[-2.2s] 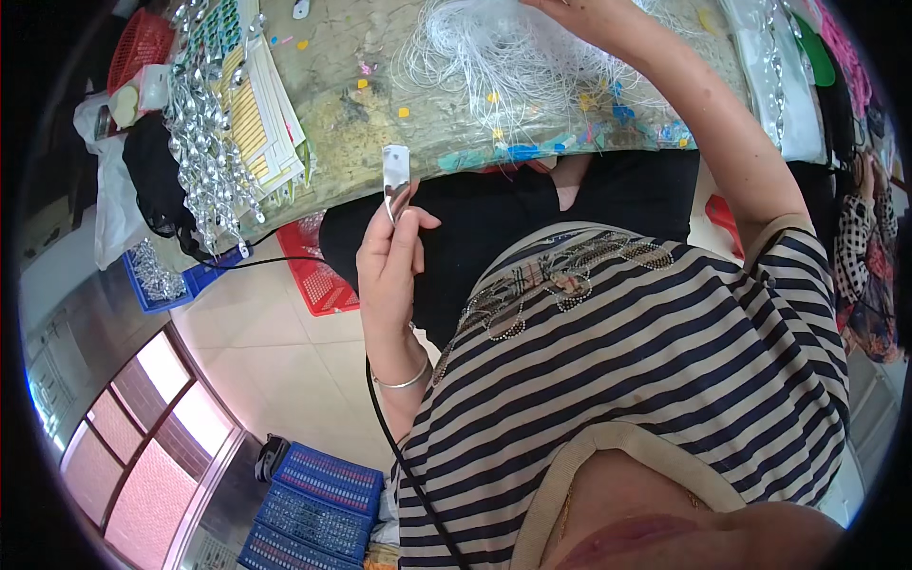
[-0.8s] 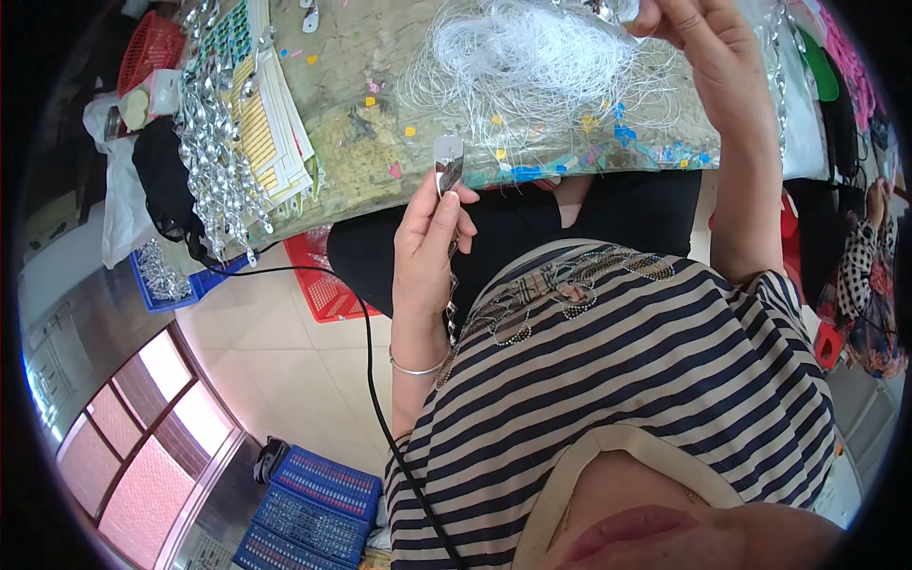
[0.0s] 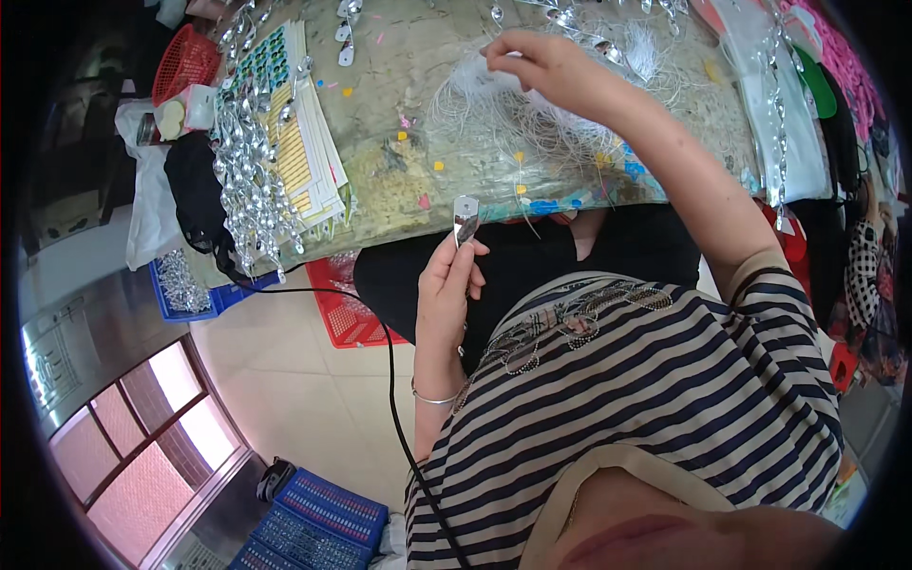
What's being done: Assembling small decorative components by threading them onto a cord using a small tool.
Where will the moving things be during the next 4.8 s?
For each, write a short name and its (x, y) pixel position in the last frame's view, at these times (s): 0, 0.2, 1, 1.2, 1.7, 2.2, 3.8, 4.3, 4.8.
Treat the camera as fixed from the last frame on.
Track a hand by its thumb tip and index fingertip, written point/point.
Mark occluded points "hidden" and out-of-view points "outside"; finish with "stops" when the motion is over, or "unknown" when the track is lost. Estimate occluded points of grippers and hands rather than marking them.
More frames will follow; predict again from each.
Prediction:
twisted silver strip: (465, 222) (465, 222) (462, 225) (463, 230) (463, 221) (472, 215) (481, 188) stops
bundle of white cords: (506, 100) (540, 98) stops
left hand: (466, 244)/(483, 241) (468, 243)/(482, 241) (478, 249)/(476, 222) (478, 255)/(476, 229) (476, 245)/(478, 222) (493, 244)/(485, 216) (490, 216)/(477, 173) (488, 218)/(475, 176) (488, 221)/(477, 184)
right hand: (497, 71)/(496, 69) (544, 53)/(531, 54) (534, 184)/(525, 170) (517, 164)/(519, 155) (535, 59)/(540, 32) (540, 182)/(539, 169) (524, 191)/(505, 156) (520, 199)/(514, 202) (535, 201)/(536, 196)

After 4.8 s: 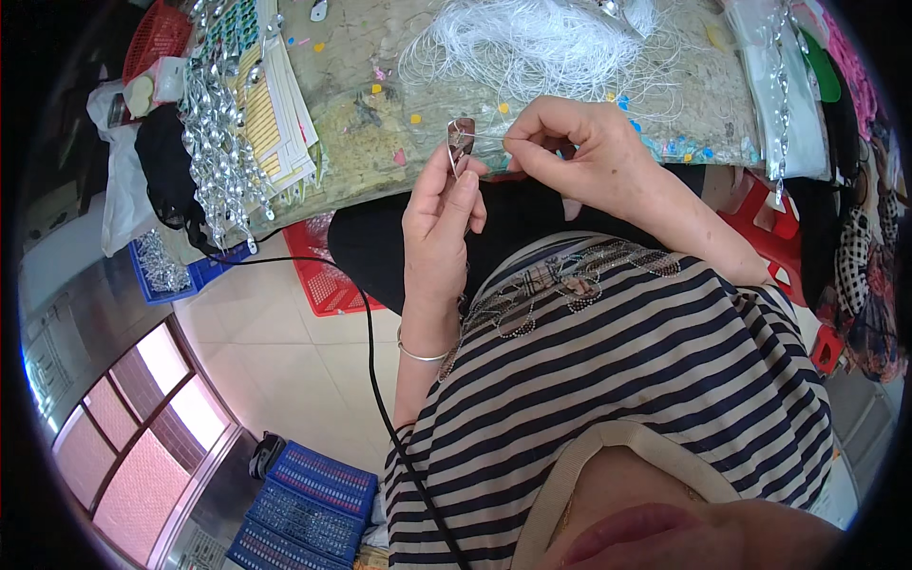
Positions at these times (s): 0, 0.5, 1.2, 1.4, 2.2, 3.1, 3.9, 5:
twisted silver strip: (460, 145) (475, 148) (500, 194) (507, 204) (486, 244) (402, 337) (399, 333) (401, 329)
short white cord: (486, 137) (486, 137) (518, 142) (512, 202) (519, 213) (511, 175) (527, 175) (527, 171)
left hand: (468, 174)/(456, 135) (483, 183)/(471, 139) (506, 209)/(508, 162) (505, 231)/(509, 190) (474, 237)/(483, 227) (504, 193)/(510, 180) (522, 202)/(531, 193) (526, 196)/(536, 189)
right hand: (521, 152)/(522, 148) (509, 147)/(510, 143) (513, 155)/(510, 148) (515, 189)/(512, 186) (541, 218)/(537, 197) (525, 162)/(520, 163) (510, 134)/(503, 149) (517, 140)/(512, 144)

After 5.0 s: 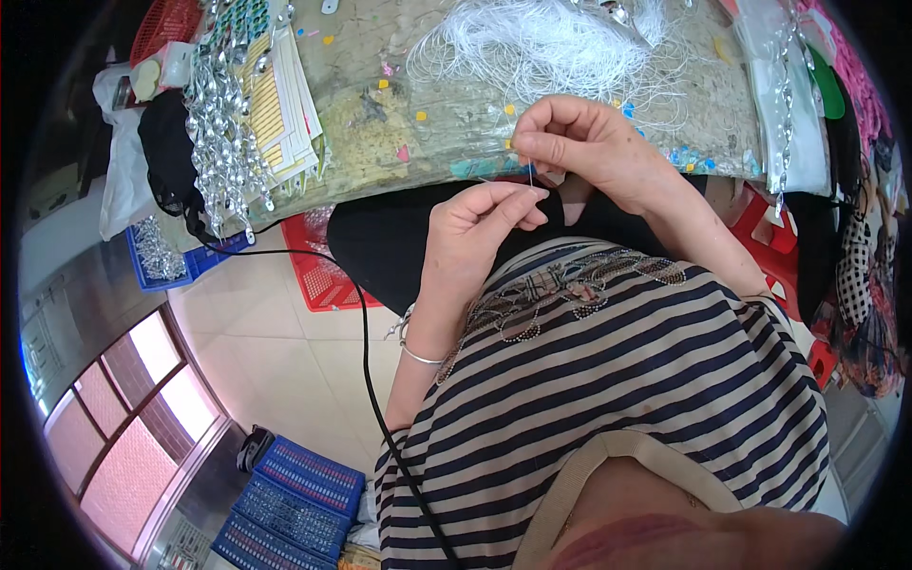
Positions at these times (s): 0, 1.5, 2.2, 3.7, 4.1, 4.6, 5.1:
left hand: (528, 199)/(538, 192) (529, 191)/(538, 181) (518, 190)/(522, 186) (519, 190)/(519, 181) (517, 188)/(520, 180) (521, 195)/(523, 188) (509, 199)/(509, 188)
right hand: (522, 142)/(516, 146) (543, 154)/(538, 161) (537, 166)/(531, 172) (542, 170)/(530, 169) (546, 166)/(532, 166) (540, 178)/(535, 176) (556, 162)/(560, 159)

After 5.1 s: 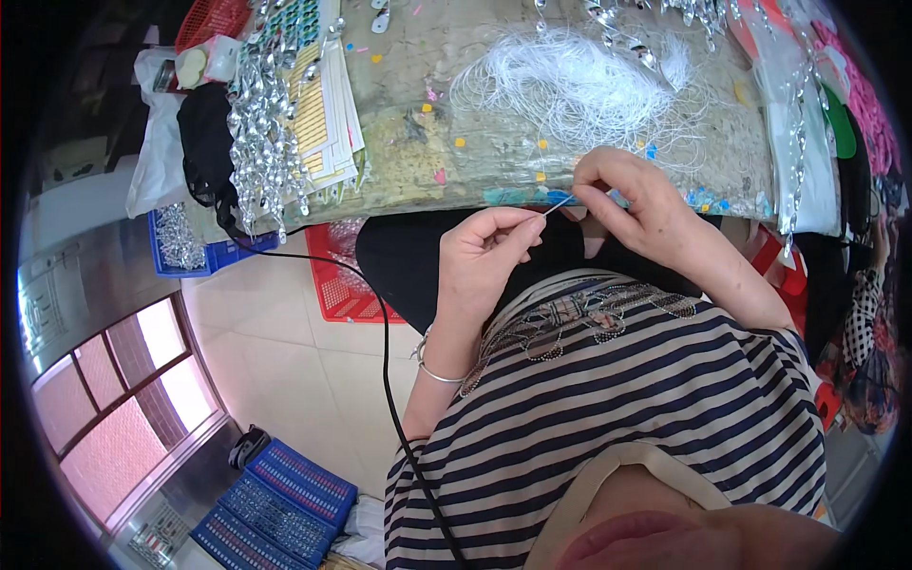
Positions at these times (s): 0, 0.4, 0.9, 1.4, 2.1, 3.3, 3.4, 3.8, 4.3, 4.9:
short white cord: (559, 205) (554, 203) (556, 203) (539, 199) stops
left hand: (539, 225)/(539, 215) (525, 221)/(527, 213) (523, 217)/(521, 206) (532, 215)/(532, 204) stops
right hand: (584, 194)/(588, 191) (584, 189)/(587, 193) (590, 187)/(587, 203) (561, 206)/(554, 204) (552, 200)/(554, 204) (557, 208)/(549, 198) (555, 207)/(549, 198) (551, 205)/(555, 200) (550, 198)/(543, 199) (549, 197)/(543, 201)

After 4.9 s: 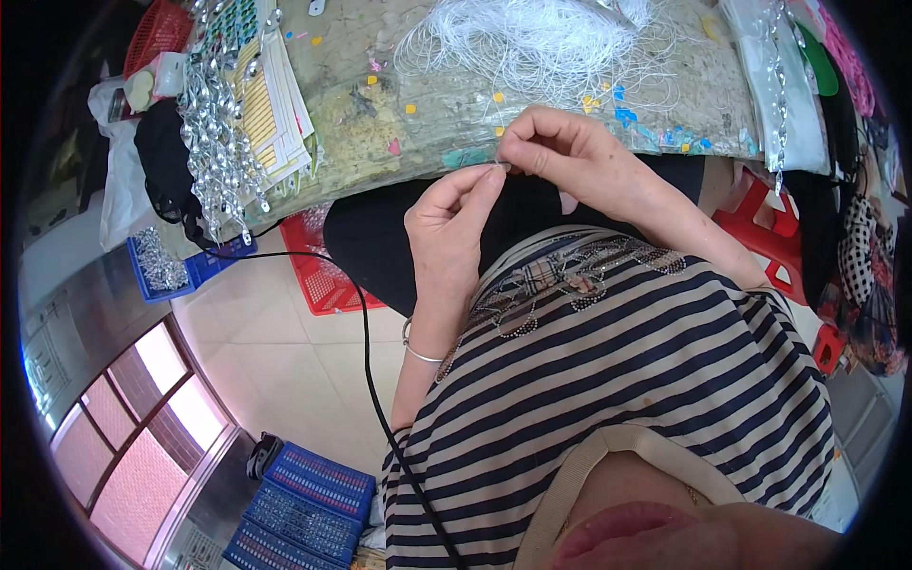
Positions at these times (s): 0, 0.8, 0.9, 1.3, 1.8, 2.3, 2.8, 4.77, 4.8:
twisted silver strip: hidden hidden hidden hidden (559, 201) (378, 138) (191, 124) hidden hidden
short white cord: (500, 161) (518, 161) (522, 167) (533, 150) (607, 146) hidden hidden hidden hidden
left hand: (496, 178)/(498, 167) (510, 178)/(515, 170) (515, 183)/(520, 175) (493, 204)/(499, 200) (542, 243)/(542, 208) (401, 216)/(405, 208) (215, 166)/(199, 164) (329, 146)/(343, 123) (342, 146)/(358, 125)
right hand: (508, 152)/(503, 157) (517, 136)/(510, 153) (521, 127)/(515, 145) (589, 60)/(588, 77) (664, 29)/(652, 43) (640, 39)/(617, 41) (590, 93)/(577, 90) (514, 130)/(504, 118) (512, 131)/(505, 119)

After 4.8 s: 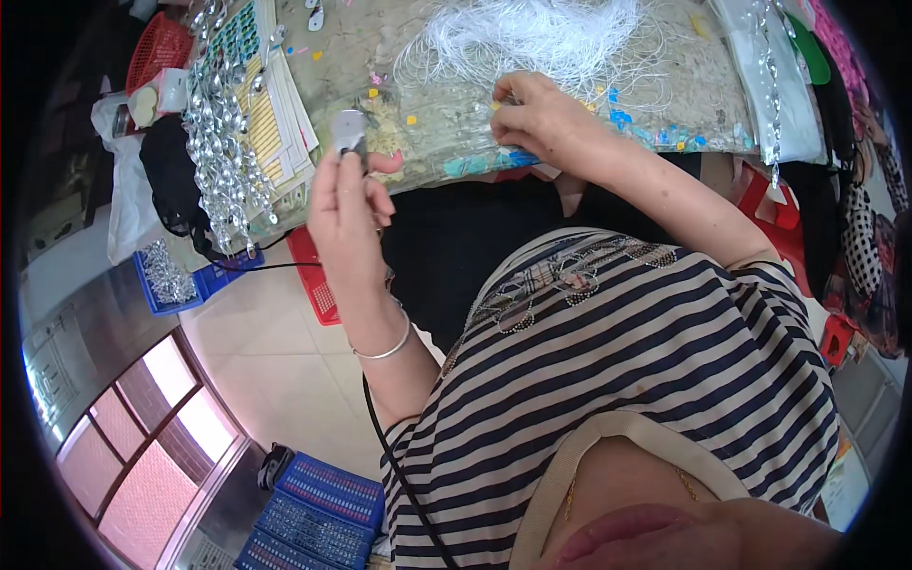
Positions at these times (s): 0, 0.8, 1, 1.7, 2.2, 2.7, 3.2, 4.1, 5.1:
twisted silver strip: (351, 137) (449, 135) (448, 135) (430, 153) (459, 137) (458, 143) (461, 145) (476, 150) (398, 308)
short white cord: hidden (498, 127) (496, 131) (498, 144) (489, 140) (484, 131) (485, 124) (487, 136) (497, 185)
left hand: (345, 159)/(360, 139) (492, 140)/(486, 125) (485, 137)/(485, 133) (468, 159)/(473, 154) (466, 165)/(455, 132) (468, 171)/(454, 137) (470, 173)/(460, 142) (489, 186)/(470, 140) (494, 201)/(496, 187)
right hand: (509, 138)/(502, 127) (517, 124)/(523, 124) (517, 127)/(521, 121) (525, 139)/(520, 141) (521, 125)/(517, 124) (509, 126)/(507, 122) (510, 123)/(509, 118) (497, 144)/(497, 128) (495, 186)/(494, 175)

